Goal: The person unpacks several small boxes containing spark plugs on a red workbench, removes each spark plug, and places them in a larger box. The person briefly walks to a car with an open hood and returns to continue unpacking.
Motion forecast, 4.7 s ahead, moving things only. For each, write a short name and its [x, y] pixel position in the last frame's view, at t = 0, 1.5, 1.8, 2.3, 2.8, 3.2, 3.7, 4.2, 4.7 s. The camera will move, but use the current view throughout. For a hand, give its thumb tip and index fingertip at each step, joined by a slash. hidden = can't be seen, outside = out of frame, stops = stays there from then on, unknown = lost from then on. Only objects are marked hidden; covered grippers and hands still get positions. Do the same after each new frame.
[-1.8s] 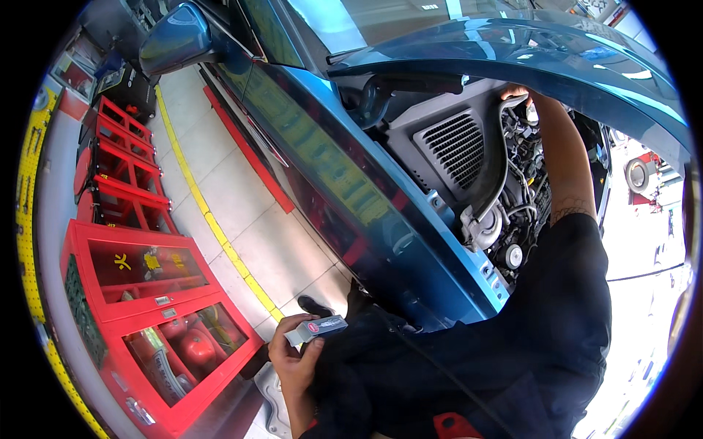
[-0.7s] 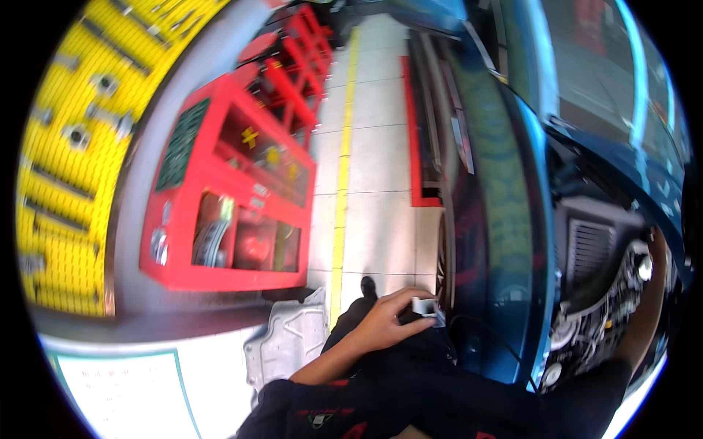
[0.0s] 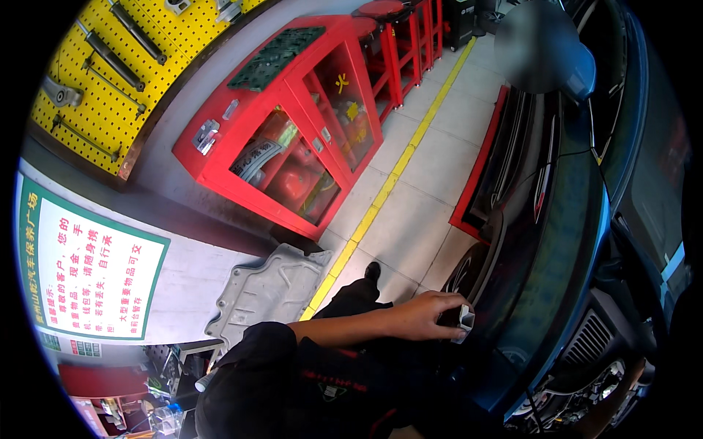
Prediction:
small grey spark plug box: [462, 322] [462, 314] [453, 307] [373, 216] [254, 155] [226, 137] [221, 138] [207, 137] [209, 132]
used spark plug: hidden hidden hidden [474, 216] [286, 93] [259, 94] [224, 96] [189, 101] [189, 117]
pair of used spark plugs: hidden hidden hidden [485, 235] [298, 99] [258, 100] [222, 103] stops
left hand: [459, 336]/[469, 312] [457, 317]/[470, 301] [452, 304]/[468, 294] [369, 215]/[382, 203] [254, 154]/[250, 148] [226, 136]/[220, 138] [227, 138]/[215, 137] [215, 137]/[202, 130] [216, 132]/[205, 127]

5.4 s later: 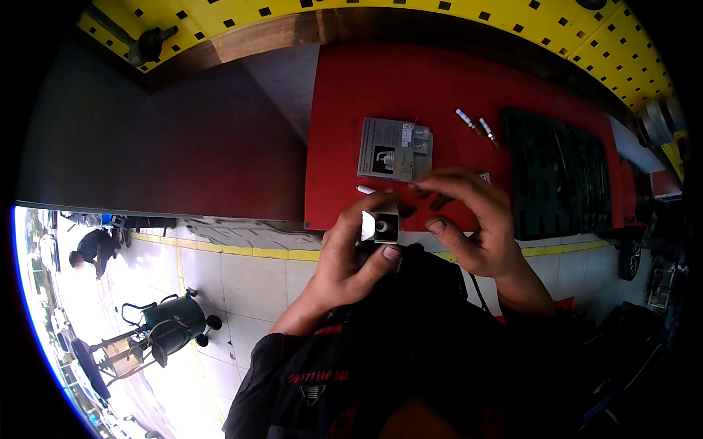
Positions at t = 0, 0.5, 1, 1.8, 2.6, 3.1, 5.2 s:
small grey spark plug box: [381, 227] [373, 216] [362, 211] [379, 219] [373, 227] [371, 222] [487, 206]
used spark plug: [382, 226] [373, 211] hidden hidden hidden hidden hidden
left hand: [398, 250]/[385, 194] [376, 235]/[354, 184] [346, 213]/[345, 180] [353, 220]/[341, 196] [354, 239]/[343, 205] [352, 239]/[338, 211] [396, 248]/[408, 239]
right hand: [422, 235]/[417, 190] [386, 241]/[386, 187] [365, 240]/[367, 198] [365, 242]/[363, 203] [363, 247]/[364, 208] [361, 244]/[360, 203] [480, 214]/[500, 189]

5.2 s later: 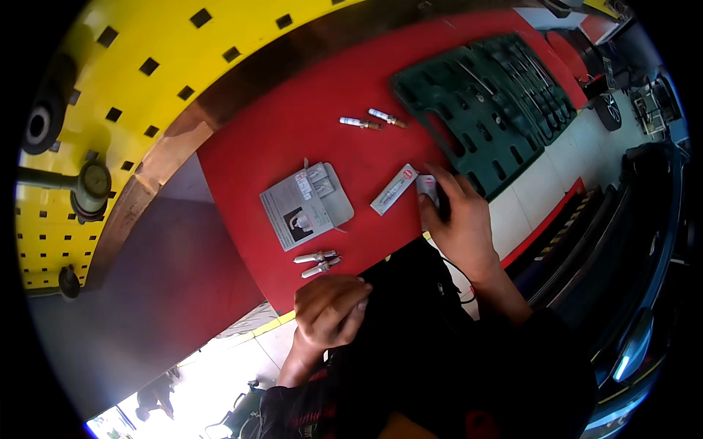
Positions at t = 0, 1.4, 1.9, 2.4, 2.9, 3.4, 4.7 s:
small grey spark plug box: [428, 191] [414, 196] [398, 213] stops
small grey spark plug box: [393, 189] [398, 192] [368, 212] stops
small grey spark plug box: hidden hidden hidden [331, 187] [336, 186] [327, 231] [336, 257]
left hand: [358, 293]/[361, 285] [383, 224]/[390, 201] [355, 234]/[340, 201] [317, 238]/[302, 189] [315, 237]/[301, 188] [338, 237]/[313, 198] [340, 260]/[326, 230]
right hand: [426, 203]/[431, 166] [409, 194]/[403, 166] [406, 165]/[406, 144] [348, 197]/[333, 177] [356, 189]/[349, 170] [331, 232]/[332, 201] [347, 259]/[345, 239]

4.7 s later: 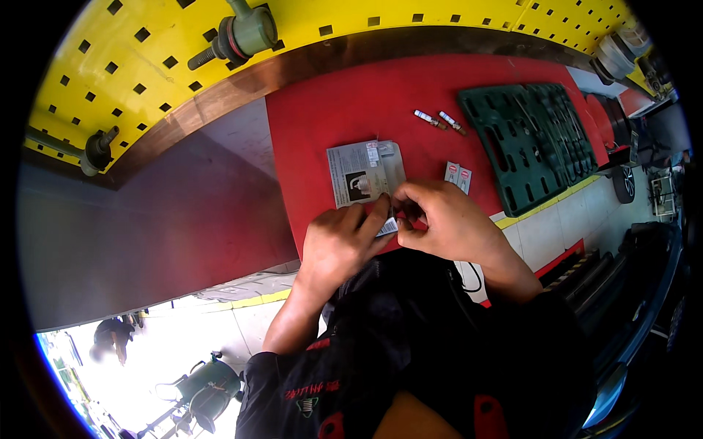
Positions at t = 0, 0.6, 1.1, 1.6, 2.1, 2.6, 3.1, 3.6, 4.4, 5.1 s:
small grey spark plug box: [384, 226] [384, 235] [389, 241] [389, 242] [392, 254] [386, 277] [365, 263] [366, 227] [365, 240] [361, 228]
left hand: [382, 232]/[383, 198] [382, 243]/[383, 203] [385, 247]/[385, 212] [382, 249]/[380, 215] [384, 266]/[377, 236] [383, 287]/[381, 258] [375, 274]/[363, 247] [376, 236]/[367, 205] [380, 245]/[371, 213] [380, 226]/[362, 188]
right hand: [397, 228]/[399, 210] [397, 234]/[399, 217] [400, 241]/[403, 226] [402, 243]/[405, 226] [397, 260]/[393, 235] [401, 269]/[391, 260] [393, 264]/[383, 248] [395, 213]/[379, 199] [381, 233]/[377, 212] [383, 240]/[370, 212]

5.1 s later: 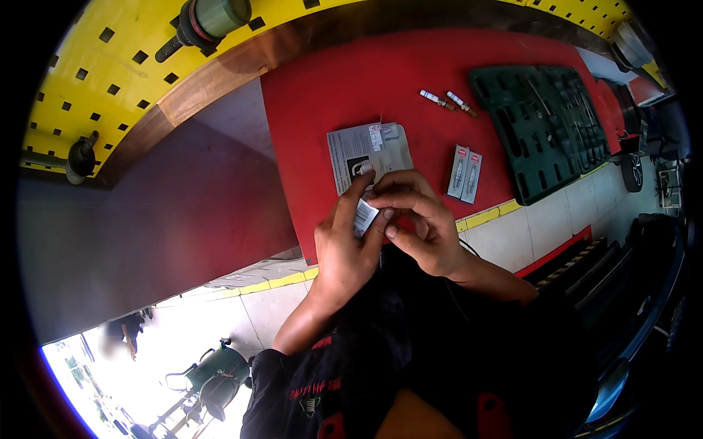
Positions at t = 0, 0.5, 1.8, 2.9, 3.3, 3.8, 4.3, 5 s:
small grey spark plug box: [365, 217] [369, 233] [360, 246] [364, 241] [370, 246] [378, 242] [379, 243] [386, 243]
left hand: [385, 214]/[365, 174] [377, 236]/[359, 207] [355, 256]/[352, 223] [378, 252]/[363, 224] [380, 254]/[370, 227] [383, 251]/[377, 222] [381, 250]/[376, 225] [382, 252]/[381, 227]
right hand: [388, 229]/[374, 200] [397, 236]/[388, 221] [377, 250]/[353, 231] [387, 239]/[377, 220] [390, 237]/[382, 224] [395, 237]/[390, 224] [391, 241]/[391, 224] [389, 242]/[389, 226]

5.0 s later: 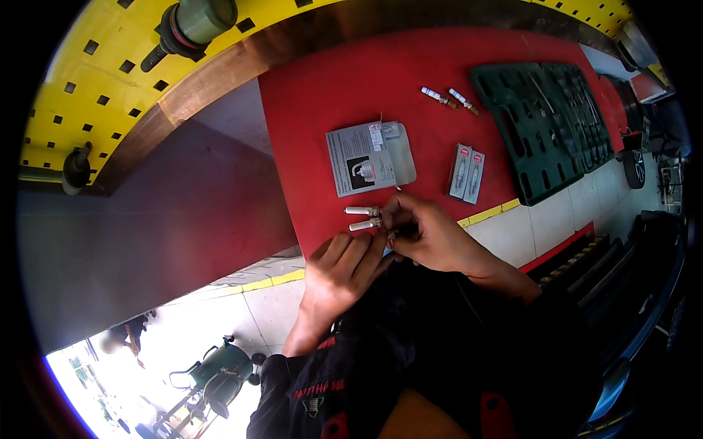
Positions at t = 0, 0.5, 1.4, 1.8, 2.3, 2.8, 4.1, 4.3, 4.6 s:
small grey spark plug box: [387, 245] [360, 239] [370, 238] [373, 242] [387, 250] [386, 252] [366, 237] [360, 235] [334, 231]
new silver spark plug: hidden hidden hidden hidden hidden hidden [395, 217] [384, 218] [421, 184]
left hand: [383, 254]/[381, 229] [373, 252]/[355, 219] [372, 244]/[359, 224] [371, 248]/[362, 231] [384, 254]/[377, 238] [385, 255]/[373, 242] [378, 240]/[358, 219] [373, 237]/[352, 219] [350, 232]/[328, 216]
right hand: [389, 244]/[390, 227] [393, 227]/[388, 213] [385, 235]/[378, 225] [381, 233]/[377, 229] [399, 246]/[397, 237] [402, 246]/[403, 238] [404, 201]/[404, 205] [394, 206]/[394, 211] [441, 156]/[427, 162]

